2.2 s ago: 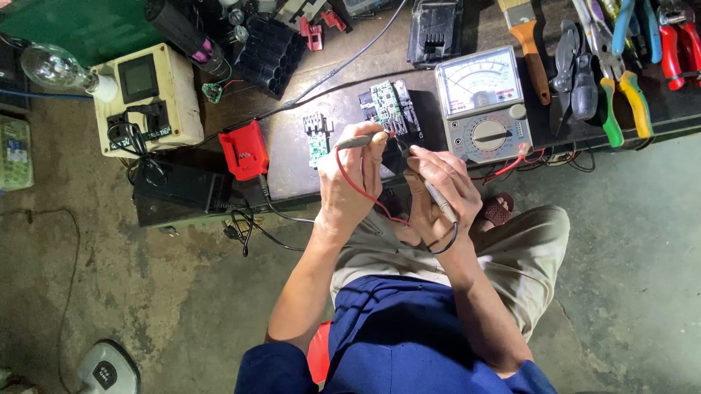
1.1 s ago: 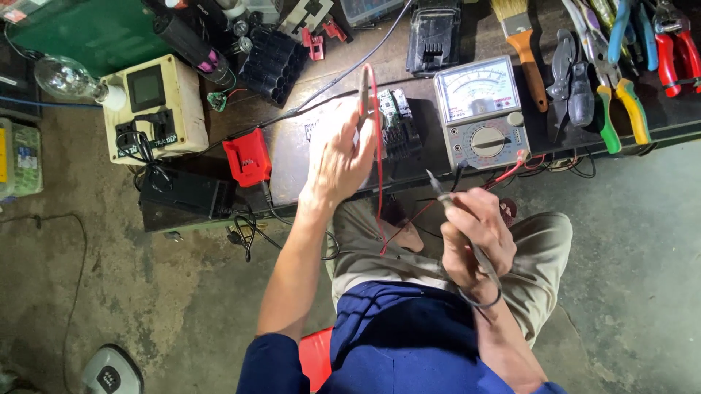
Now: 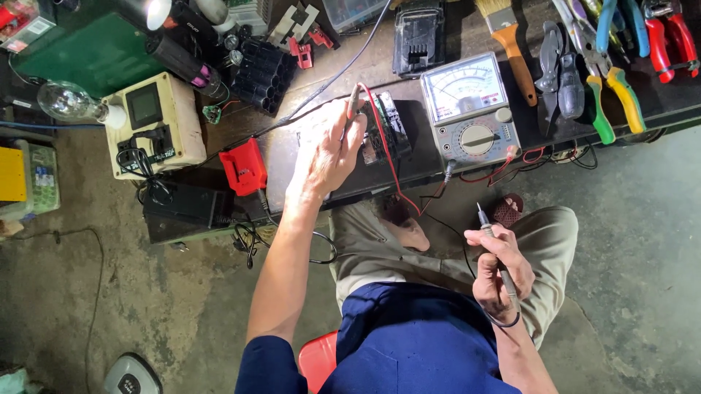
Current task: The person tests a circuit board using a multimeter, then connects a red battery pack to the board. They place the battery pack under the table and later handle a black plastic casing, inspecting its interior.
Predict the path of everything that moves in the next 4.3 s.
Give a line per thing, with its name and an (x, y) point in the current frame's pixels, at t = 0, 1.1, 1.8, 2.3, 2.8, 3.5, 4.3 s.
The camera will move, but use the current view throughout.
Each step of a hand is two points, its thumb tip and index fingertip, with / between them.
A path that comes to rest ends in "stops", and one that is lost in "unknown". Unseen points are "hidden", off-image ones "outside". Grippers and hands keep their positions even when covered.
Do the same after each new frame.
grey test probe with red lead: (354, 104) (356, 109) (360, 103) (337, 167) (338, 162) stops
grey test probe with black lead: (497, 255) (493, 255) (487, 256) (453, 238) (421, 218) (411, 207) (407, 203)
left hand: (360, 123)/(364, 105) (360, 128)/(362, 101) (366, 125)/(367, 116) (365, 159)/(371, 140) (366, 154)/(374, 142) stops
right hand: (486, 249)/(478, 240) (480, 251)/(474, 237) (474, 257)/(468, 238) (440, 225)/(436, 221) (406, 204)/(407, 186) (391, 195)/(392, 176) (385, 190)/(385, 167)

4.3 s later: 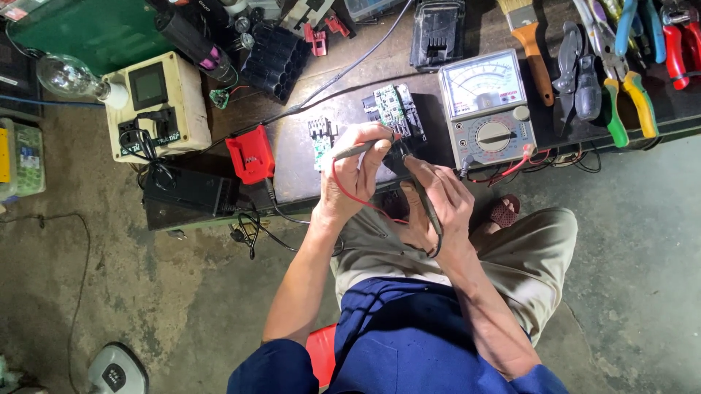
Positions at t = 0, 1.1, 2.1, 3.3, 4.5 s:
right hand: (403, 183)/(403, 159) (400, 189)/(397, 166) (396, 180)/(399, 160) (412, 172)/(416, 153) (410, 178)/(411, 155)

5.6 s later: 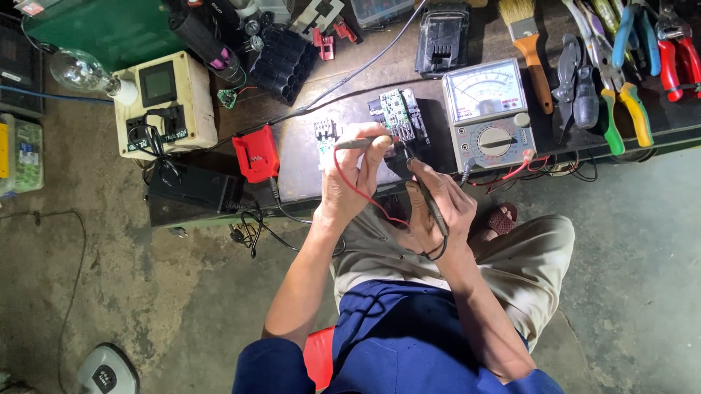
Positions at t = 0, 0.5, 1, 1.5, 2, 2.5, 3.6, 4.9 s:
left hand: (388, 140)/(394, 136) (385, 140)/(390, 136) (386, 141)/(393, 138) (385, 142)/(393, 137) (378, 144)/(386, 140) (378, 151)/(390, 147) (376, 144)/(385, 140) (381, 145)/(388, 141)

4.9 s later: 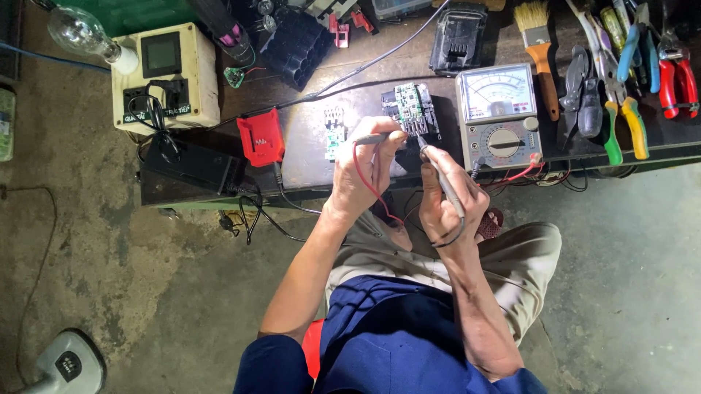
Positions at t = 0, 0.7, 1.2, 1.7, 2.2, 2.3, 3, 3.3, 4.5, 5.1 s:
grey test probe with red lead: (376, 138) (376, 140) (375, 140) (375, 139) (374, 140) (373, 140) (390, 132) stops
grey test probe with black lead: (444, 182) (438, 184) (439, 185) (445, 184) (444, 182) (444, 184) (441, 199) (440, 199) (437, 185) (436, 190)
left hand: (395, 135)/(403, 132) (395, 135)/(404, 131) (397, 134)/(403, 132) (395, 136)/(403, 132) (396, 135)/(402, 133) (395, 135)/(403, 133) (410, 127)/(417, 126) stops
right hand: (425, 163)/(426, 148) (421, 164)/(423, 147) (422, 165)/(423, 149) (428, 166)/(430, 146) (426, 161)/(427, 145) (428, 165)/(428, 147) (426, 178)/(429, 155) (423, 178)/(426, 159) (422, 166)/(424, 146) (417, 171)/(423, 149)

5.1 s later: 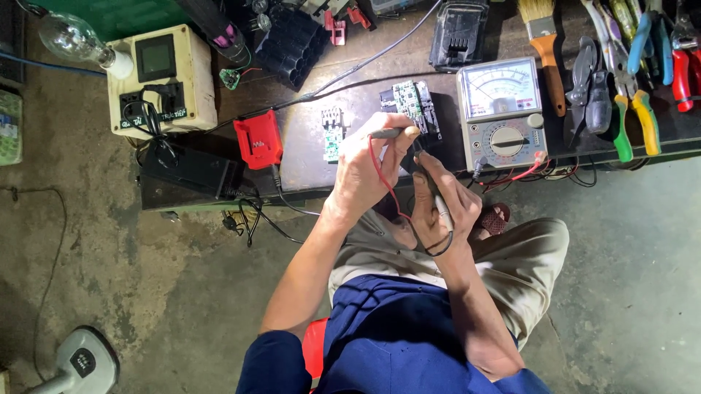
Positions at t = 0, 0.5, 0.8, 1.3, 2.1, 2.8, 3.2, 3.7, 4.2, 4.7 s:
grey test probe with red lead: (388, 134) (387, 133) (386, 132) (386, 131) (388, 129) (387, 128) (390, 128) (370, 138) (385, 93) (397, 97)
grey test probe with black lead: (436, 193) (434, 191) (435, 191) (435, 190) (435, 197) (432, 194) (437, 197) (458, 204) (476, 203) (480, 203)
left hand: (408, 130)/(415, 126) (405, 130)/(415, 125) (406, 130)/(414, 124) (405, 129)/(414, 125) (409, 128)/(414, 124) (410, 126)/(415, 125) (411, 127)/(415, 126) (396, 135)/(405, 137) (391, 108)/(394, 96) (401, 115)/(406, 97)
right hand: (416, 173)/(422, 150) (413, 168)/(419, 147) (416, 168)/(418, 147) (419, 167)/(418, 149) (415, 172)/(417, 154) (413, 170)/(415, 152) (419, 177)/(418, 153) (441, 180)/(443, 161) (461, 190)/(460, 177) (463, 197)/(465, 179)

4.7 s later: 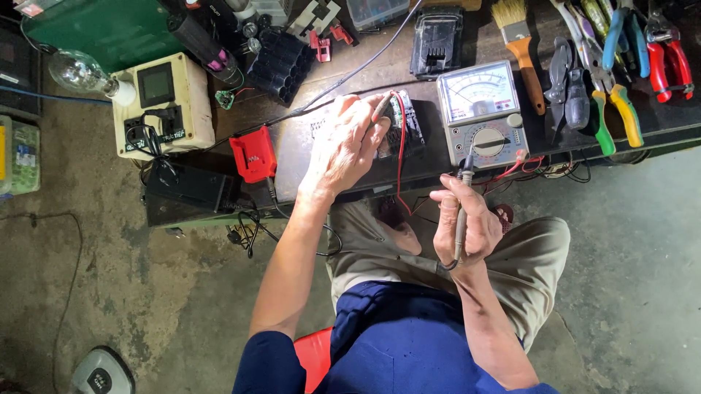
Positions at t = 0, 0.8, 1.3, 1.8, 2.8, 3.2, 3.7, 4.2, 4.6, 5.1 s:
grey test probe with red lead: (381, 107) (403, 222) (431, 265) (460, 254) hidden hidden hidden hidden hidden hidden
grey test probe with black lead: (463, 202) (537, 194) (509, 168) (522, 277) hidden hidden hidden hidden hidden hidden
grey analog multimeter: (483, 115) (483, 115) (484, 119) (488, 236) hidden hidden hidden hidden hidden hidden
red battery charger dock: (253, 154) (253, 154) (253, 154) (253, 154) (253, 154) (253, 154) (253, 154) (253, 154) (257, 152) (372, 216)
left hand: (385, 123)/(390, 106) (394, 210)/(407, 193) (433, 254)/(434, 241) (459, 258)/(473, 244) (466, 186)/(463, 185) (487, 182)/(479, 183) (440, 203)/(431, 188) (340, 259)/(341, 264) (263, 164)/(234, 149) (359, 256)/(333, 190)
right hand: (447, 198)/(448, 180) (494, 171)/(541, 156) (449, 159)/(529, 131) (465, 258)/(525, 240) (467, 192)/(483, 162) (504, 222)/(507, 195) (453, 197)/(454, 184) (419, 185)/(426, 182) (412, 206)/(411, 201) (356, 262)/(383, 191)

